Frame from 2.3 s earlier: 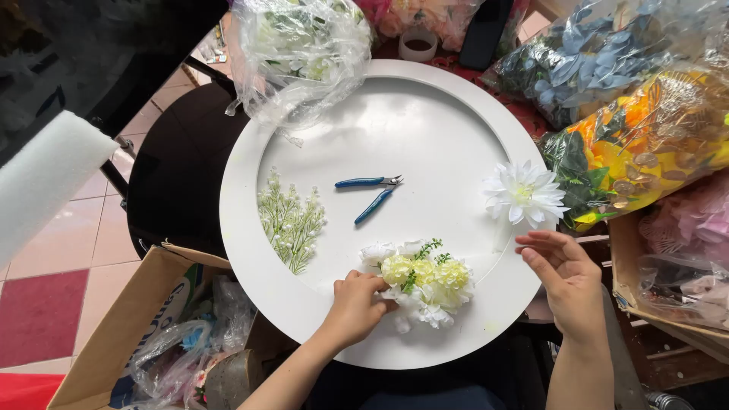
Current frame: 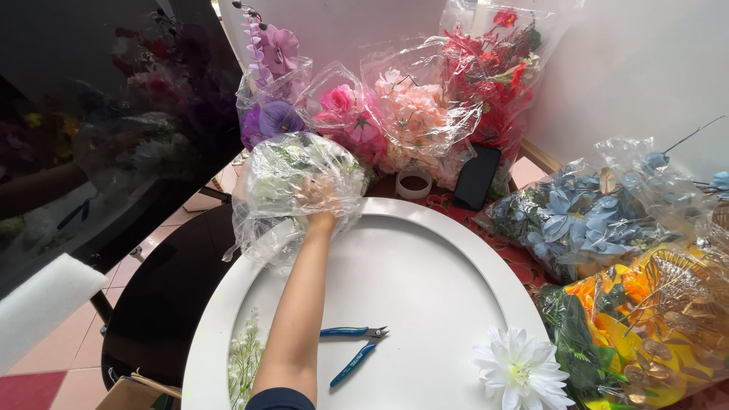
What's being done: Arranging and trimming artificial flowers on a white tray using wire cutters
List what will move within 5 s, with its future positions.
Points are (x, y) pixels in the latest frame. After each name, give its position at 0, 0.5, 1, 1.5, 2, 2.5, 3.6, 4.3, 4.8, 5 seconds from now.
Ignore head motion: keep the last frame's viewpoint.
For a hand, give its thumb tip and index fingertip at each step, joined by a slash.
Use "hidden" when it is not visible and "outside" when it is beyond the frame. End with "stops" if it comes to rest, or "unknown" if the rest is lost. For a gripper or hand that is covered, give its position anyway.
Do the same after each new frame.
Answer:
white ruffled flower: hidden (276, 218) (305, 329) (310, 327) outside outside outside outside outside outside
left hand: (333, 175)/(328, 173) (276, 208)/(268, 199) (270, 335)/(269, 327) (313, 327)/(303, 310) outside outside outside outside outside outside

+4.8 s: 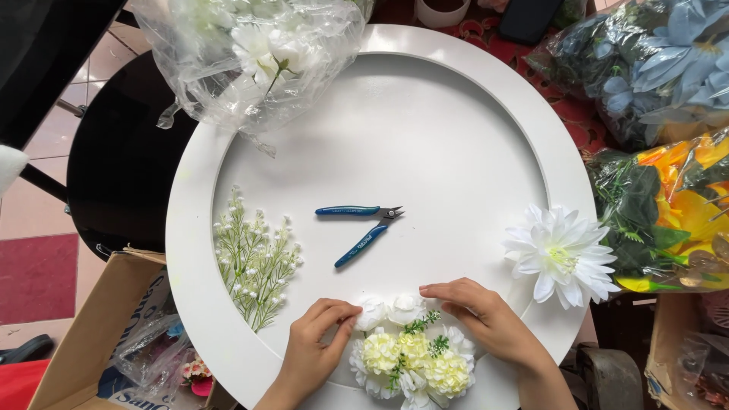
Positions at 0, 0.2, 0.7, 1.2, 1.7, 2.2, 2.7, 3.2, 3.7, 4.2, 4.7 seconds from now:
small white rose: (368, 313) (364, 310) (358, 312) (360, 316) (346, 286) (365, 290) (374, 291) (381, 289) (385, 297) (383, 302) (385, 293)
small white rose: (407, 309) (405, 307) (402, 309) (402, 314) (399, 309) (430, 277) (428, 279) (422, 284) (418, 294) (418, 305) (419, 281)
left hand: (351, 322)/(360, 310) (363, 326)/(360, 305) (221, 309)/(236, 308) (367, 323)/(361, 304) (346, 293)/(345, 283) (362, 303)/(363, 284) (370, 298)/(375, 291) (376, 298)/(379, 300) (388, 320)/(378, 309) (394, 324)/(375, 318) (394, 315)/(386, 294)
right hand: (443, 307)/(421, 294) (436, 307)/(416, 295) (474, 279)/(447, 263) (433, 314)/(403, 306) (433, 318)/(411, 315) (455, 287)/(439, 272) (456, 287)/(434, 276) (449, 293)/(427, 282) (436, 309)/(423, 295) (442, 317)/(425, 310) (434, 299)/(430, 284)

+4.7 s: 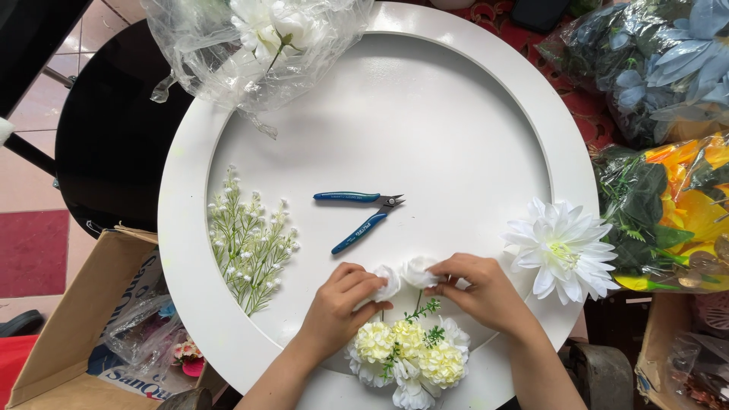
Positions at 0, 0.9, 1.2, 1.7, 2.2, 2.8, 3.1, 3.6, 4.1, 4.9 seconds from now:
small white rose: (384, 282) (381, 291) (384, 298) (368, 285) (376, 296) (380, 289) (376, 282) (377, 285) (380, 297) (379, 306)
small white rose: (419, 272) (420, 288) (418, 301) (433, 280) (427, 291) (412, 280) (410, 277) (409, 278) (408, 288) (407, 302)
left hand: (391, 305)/(385, 284) (394, 314)/(370, 309) (394, 321)/(371, 314) (375, 304)/(364, 301) (382, 317)/(365, 315) (386, 308)/(376, 301) (383, 302)/(377, 292) (377, 304)/(370, 301) (375, 315)/(378, 311) (353, 319)/(375, 316)
right hand: (432, 290)/(429, 276) (440, 298)/(428, 292) (444, 311)/(428, 307) (453, 292)/(441, 282) (451, 301)/(434, 298) (430, 293)/(416, 281) (431, 288)/(416, 280) (431, 290)/(415, 280) (433, 300)/(412, 292) (437, 310)/(404, 301)

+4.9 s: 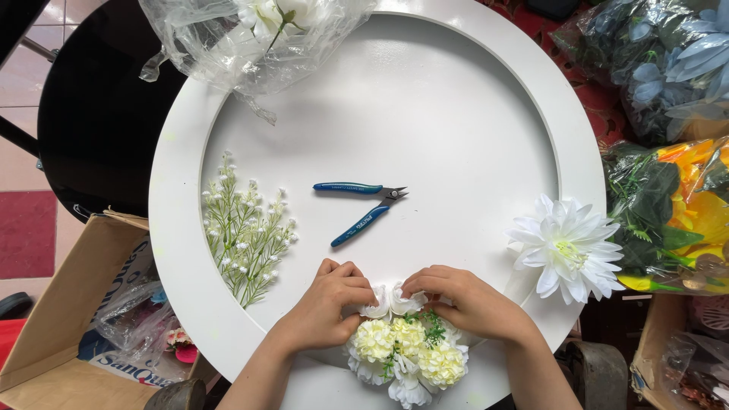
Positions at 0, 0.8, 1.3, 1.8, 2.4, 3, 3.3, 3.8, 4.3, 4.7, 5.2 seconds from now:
small white rose: hidden hidden (269, 32) (437, 244) (464, 257) (440, 283) (445, 292) (441, 305) stops
small green leafy sprig: (421, 318) (421, 318) (421, 318) (421, 318) (432, 311) (398, 300) (395, 298) (396, 305) (408, 322) stops
left hand: (350, 315)/(373, 313) (323, 254)/(336, 251) (271, 38)/(268, 30) (402, 250)/(419, 242) (441, 335)/(442, 305) (397, 315)/(409, 313) (395, 313)/(404, 315) (407, 321)/(411, 320) (387, 357)/(416, 315) (384, 399)/(427, 327) (375, 343)/(429, 351)
right hand: (436, 307)/(403, 298) (429, 309)/(402, 296) (477, 256)/(445, 261) (428, 289)/(460, 238) (461, 269)/(462, 253) (459, 294)/(436, 279) (450, 306)/(445, 291) (447, 319)/(434, 306) (456, 297)/(440, 274) (434, 362)/(415, 352) (443, 338)/(424, 338)

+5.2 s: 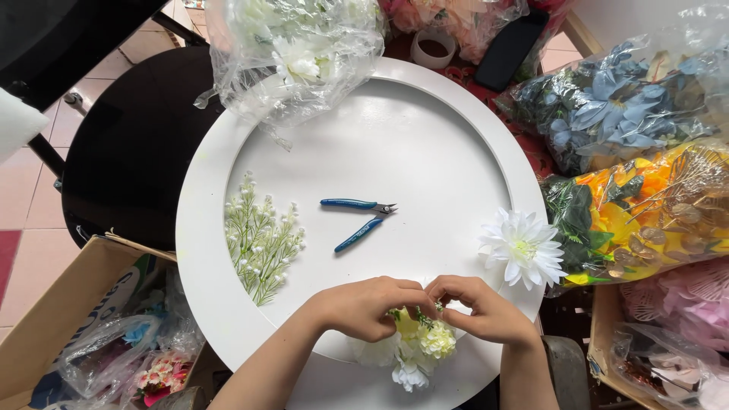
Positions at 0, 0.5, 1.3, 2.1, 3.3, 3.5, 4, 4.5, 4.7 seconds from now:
pale yellow pompom flower: (436, 339) (436, 339) (436, 339) (436, 339) (436, 324) (435, 323) (442, 331) (435, 315) (428, 304)
left hand: (386, 320)/(433, 320) (396, 340)/(408, 313) (404, 317)/(408, 285) (411, 303)/(410, 291) (401, 264)/(404, 255) (400, 264)/(404, 256) (421, 302)/(427, 288) (416, 318)/(415, 316) (418, 324)/(393, 316)
right hand: (443, 311)/(427, 313) (439, 320)/(423, 294) (440, 303)/(424, 284) (441, 317)/(422, 309) (440, 325)/(439, 316) (441, 324)/(441, 321) (443, 336)/(442, 322) (450, 317)/(441, 306) (441, 303)/(430, 295)

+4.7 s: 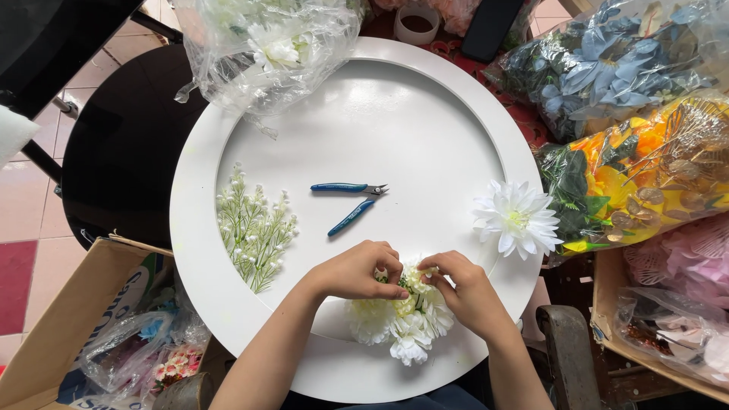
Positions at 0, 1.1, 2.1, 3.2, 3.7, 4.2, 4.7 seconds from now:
pale yellow pompom flower: (420, 280) (430, 277) (436, 258) (435, 250) (430, 258) (426, 269) (425, 257)
small green leafy sprig: (391, 277) hidden hidden (403, 286) (401, 285) (401, 282) (405, 274)
left hand: (408, 299)/(383, 292) (402, 293)/(400, 290) (421, 287)/(418, 277) (410, 287)/(414, 286) (406, 286)/(411, 288) (406, 285)/(409, 285) (378, 328)/(386, 287)
right hand: (433, 278)/(421, 270) (444, 300)/(434, 307) (442, 290)/(444, 280) (447, 282)/(447, 267) (448, 290)/(438, 275) (443, 299)/(431, 290) (471, 293)/(470, 271)

